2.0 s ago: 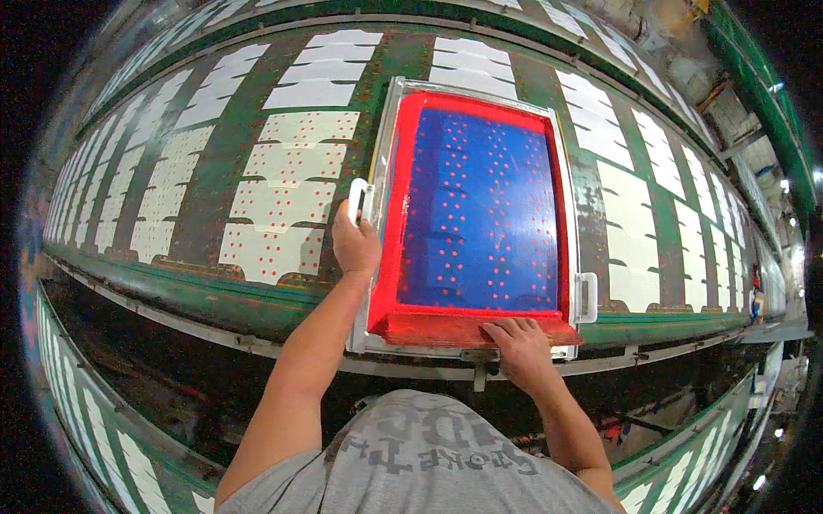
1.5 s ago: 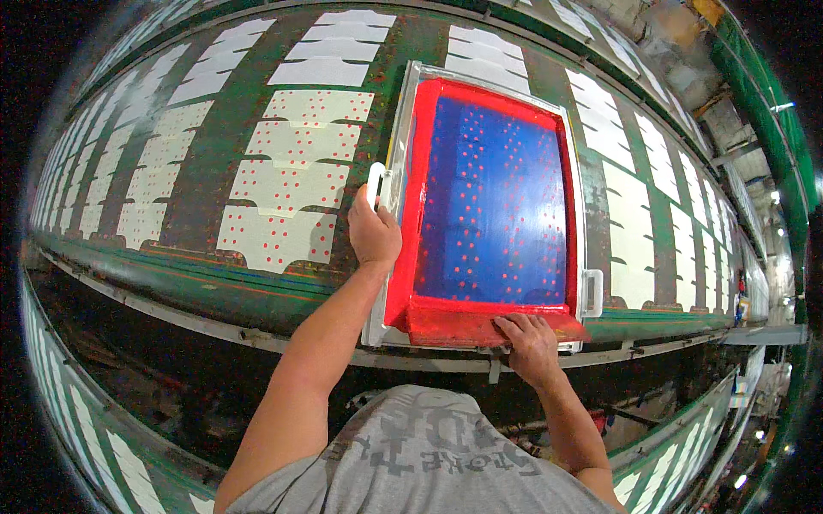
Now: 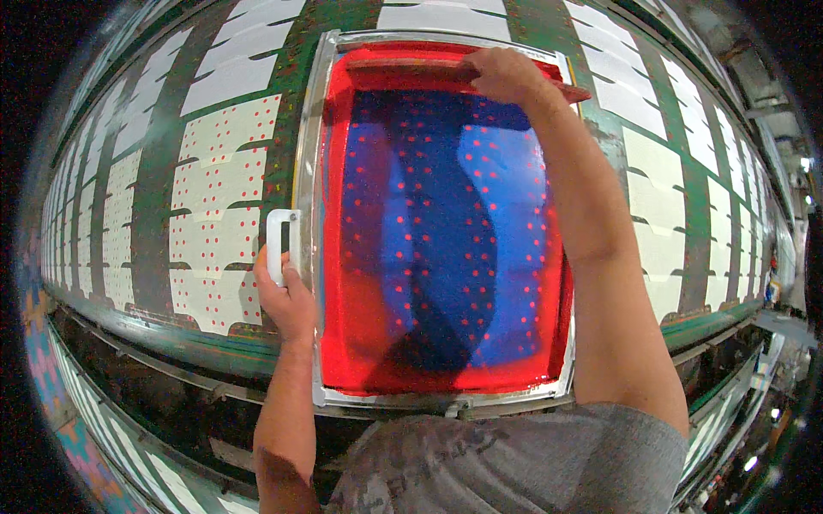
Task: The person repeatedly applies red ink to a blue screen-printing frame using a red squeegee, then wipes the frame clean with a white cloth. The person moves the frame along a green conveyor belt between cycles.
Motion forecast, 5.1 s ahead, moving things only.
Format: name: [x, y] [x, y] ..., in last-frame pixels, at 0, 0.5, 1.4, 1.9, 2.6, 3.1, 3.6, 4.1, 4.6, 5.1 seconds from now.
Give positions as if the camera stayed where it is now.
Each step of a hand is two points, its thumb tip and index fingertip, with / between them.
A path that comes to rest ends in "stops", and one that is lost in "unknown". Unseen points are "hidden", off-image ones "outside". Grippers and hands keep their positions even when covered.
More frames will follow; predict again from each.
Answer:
blue screen-printing frame: [444, 221] [450, 240] [460, 220] [474, 245] [490, 240] [626, 244] [659, 253] [621, 232] [644, 241] [651, 256]
red squeegee: [465, 73] [467, 238] [459, 396] [473, 403] [473, 403] [473, 403] [473, 403] [473, 403] [638, 350] [650, 359]
left hand: [284, 266]/[266, 246] [288, 249]/[269, 232] [279, 229]/[264, 217] [267, 228]/[255, 225] [263, 228]/[261, 232] [444, 220]/[431, 219] [537, 242]/[522, 239] [544, 244]/[533, 251] [555, 250]/[543, 232] [569, 251]/[557, 231]
right hand: [481, 82]/[468, 69] [483, 241]/[470, 226] [469, 404]/[450, 383] [576, 340]/[595, 313] [600, 357]/[611, 326] [678, 315]/[681, 298] [692, 315]/[692, 304] [679, 339]/[692, 324] [657, 367]/[657, 354] [652, 361]/[650, 348]

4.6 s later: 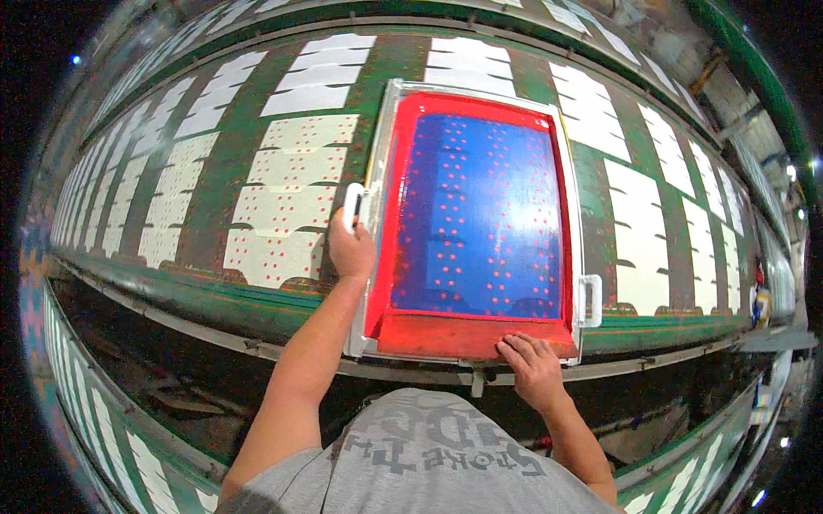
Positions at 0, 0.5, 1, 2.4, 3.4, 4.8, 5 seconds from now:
blue screen-printing frame: [478, 218] [472, 225] [475, 219] [473, 225] [480, 236] [489, 227] [498, 224]
red squeegee: [476, 338] [474, 342] [479, 273] [489, 132] [480, 339] [486, 351] [486, 351]
left hand: [358, 224]/[343, 209] [367, 224]/[349, 204] [359, 227]/[345, 207] [347, 236]/[331, 217] [356, 220]/[340, 201] [327, 218]/[320, 224] [327, 214]/[323, 222]
right hand: [512, 364]/[499, 342] [499, 353]/[491, 335] [499, 283]/[486, 264] [500, 133]/[490, 126] [487, 342]/[480, 328] [580, 308]/[582, 286] [592, 308]/[595, 282]

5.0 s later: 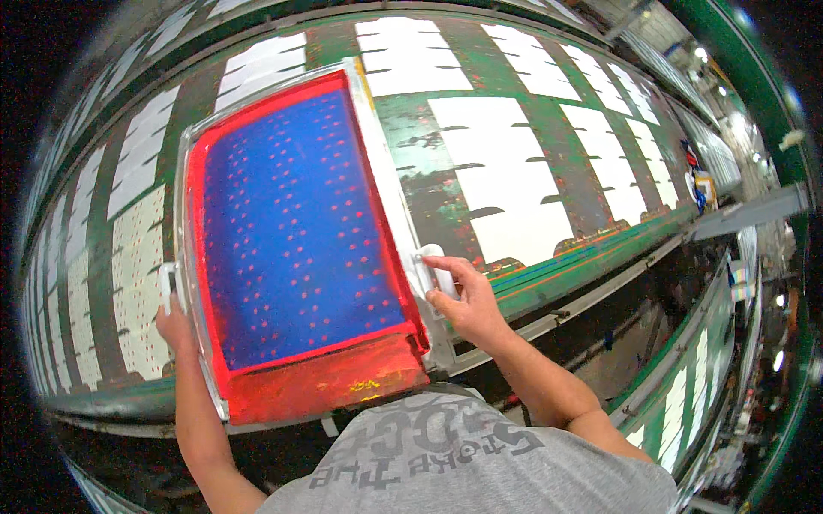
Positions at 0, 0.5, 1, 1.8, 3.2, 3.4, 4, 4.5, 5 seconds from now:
blue screen-printing frame: [298, 238] [411, 198] [506, 188] [480, 196] [495, 197] [491, 193] [480, 186] [482, 189] [493, 196]
red squeegee: [328, 383] [328, 383] [328, 383] [515, 310] [510, 206] [480, 149] [447, 79] [459, 99] [512, 205]
left hand: [170, 293]/[174, 299] [235, 246]/[238, 250] [352, 228]/[351, 228] [369, 234]/[357, 237] [387, 233]/[362, 214] [388, 238]/[363, 219] [391, 246]/[363, 228] [385, 243]/[360, 228] [385, 230]/[364, 215]
right hand: [431, 295]/[427, 261] [536, 236]/[533, 215] [594, 228]/[590, 214] [571, 313]/[563, 299] [526, 208]/[514, 195] [500, 152]/[486, 142] [464, 77]/[453, 72] [477, 97]/[465, 91] [527, 203]/[515, 198]

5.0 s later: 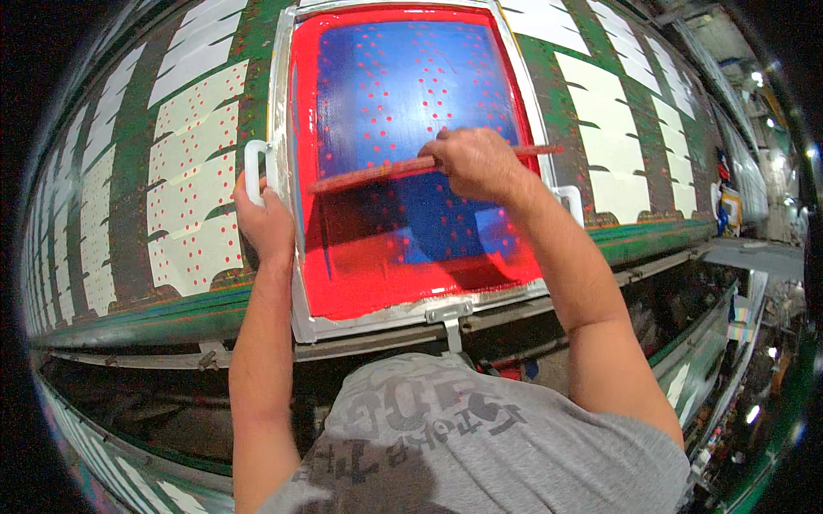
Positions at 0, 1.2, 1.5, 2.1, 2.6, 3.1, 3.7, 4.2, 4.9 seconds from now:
blue screen-printing frame: [414, 152] [414, 140] [400, 142] [431, 148] [464, 134] [586, 143] [616, 153] [572, 145] [607, 150]
red squeegee: [435, 166] [450, 290] [453, 291] [453, 291] [453, 291] [453, 291] [453, 291] [577, 258] [618, 234]
left hand: [265, 189]/[246, 171] [248, 178]/[234, 170] [241, 182]/[227, 179] [239, 191]/[234, 197] [242, 176]/[240, 181] [418, 141]/[414, 144] [487, 149]/[485, 149] [482, 153]/[471, 155] [522, 154]/[503, 131]
right hand: [448, 165]/[432, 157] [470, 319]/[450, 296] [565, 304]/[570, 289] [559, 216]/[565, 188] [594, 205]/[595, 176] [649, 201]/[649, 187] [667, 208]/[665, 196] [647, 266]/[648, 251] [640, 244]/[631, 233]

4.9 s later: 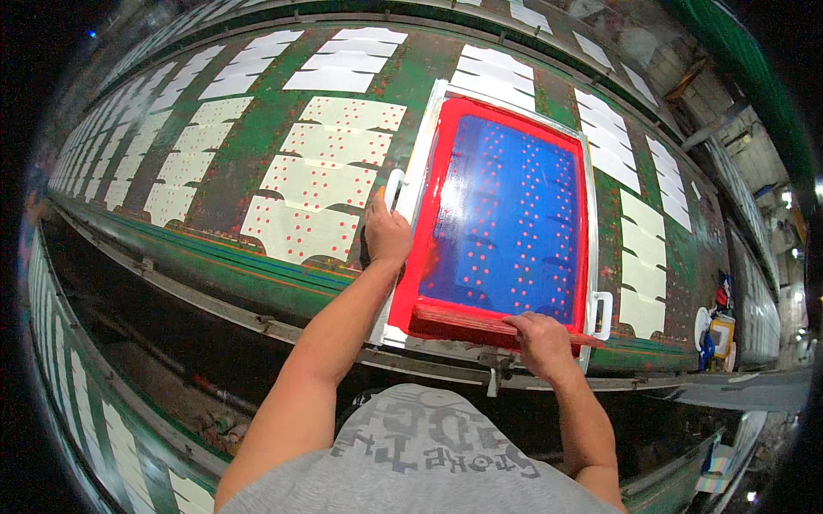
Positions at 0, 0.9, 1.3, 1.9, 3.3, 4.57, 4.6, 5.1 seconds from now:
blue screen-printing frame: [504, 225] [506, 224] [499, 224] [495, 227] [507, 239] [516, 240] [518, 237] [591, 247]
red squeegee: [508, 328] [519, 195] [522, 131] [519, 125] [502, 338] [517, 354] stops
left hand: [393, 212]/[379, 187] [382, 219]/[373, 195] [377, 221]/[367, 199] [375, 221]/[364, 201] [387, 200]/[376, 181] [345, 205]/[336, 200] [345, 204]/[337, 200] [439, 199]/[432, 195]
right hand: [523, 339]/[510, 322] [529, 200]/[523, 191] [531, 134]/[522, 126] [531, 130]/[523, 123] [507, 341]/[502, 328] [594, 325]/[600, 305] [596, 324]/[603, 304] [645, 318]/[650, 303]

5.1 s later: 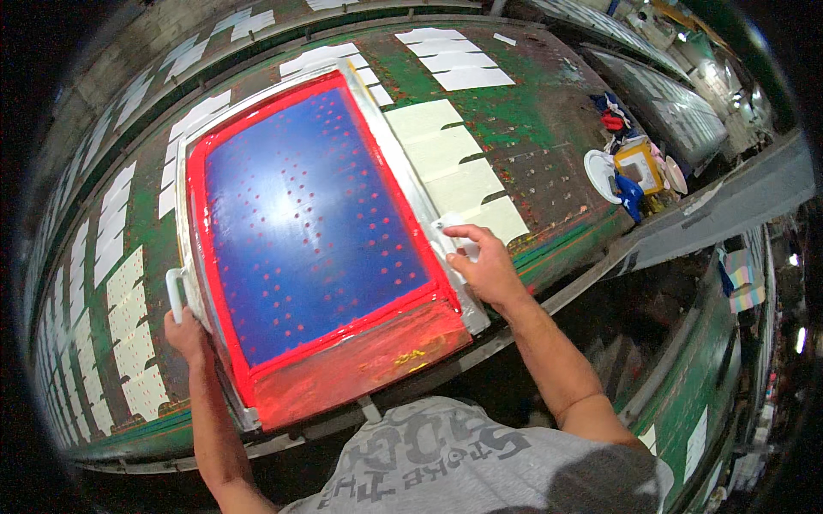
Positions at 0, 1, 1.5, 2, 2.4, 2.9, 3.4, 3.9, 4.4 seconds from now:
blue screen-printing frame: [315, 235] [447, 194] [429, 207] [435, 208] [436, 212] [433, 208] [423, 202] [417, 201] [427, 212]
red squeegee: [363, 364] [363, 364] [495, 308] [497, 288] [500, 309] [454, 209] [387, 110] [378, 97] [409, 147]
left hand: [184, 308]/[182, 308] [295, 270]/[289, 270] [301, 261]/[291, 255] [308, 228]/[297, 218] [310, 226]/[299, 215] [308, 234]/[298, 224] [308, 242]/[299, 232] [308, 244]/[299, 233] [303, 239]/[294, 230]
right hand: [449, 257]/[447, 231] [558, 222]/[557, 206] [529, 315]/[515, 300] [506, 294]/[489, 285] [510, 309]/[492, 296] [457, 210]/[446, 205] [392, 108]/[381, 107] [387, 89]/[371, 90] [420, 138]/[404, 141]

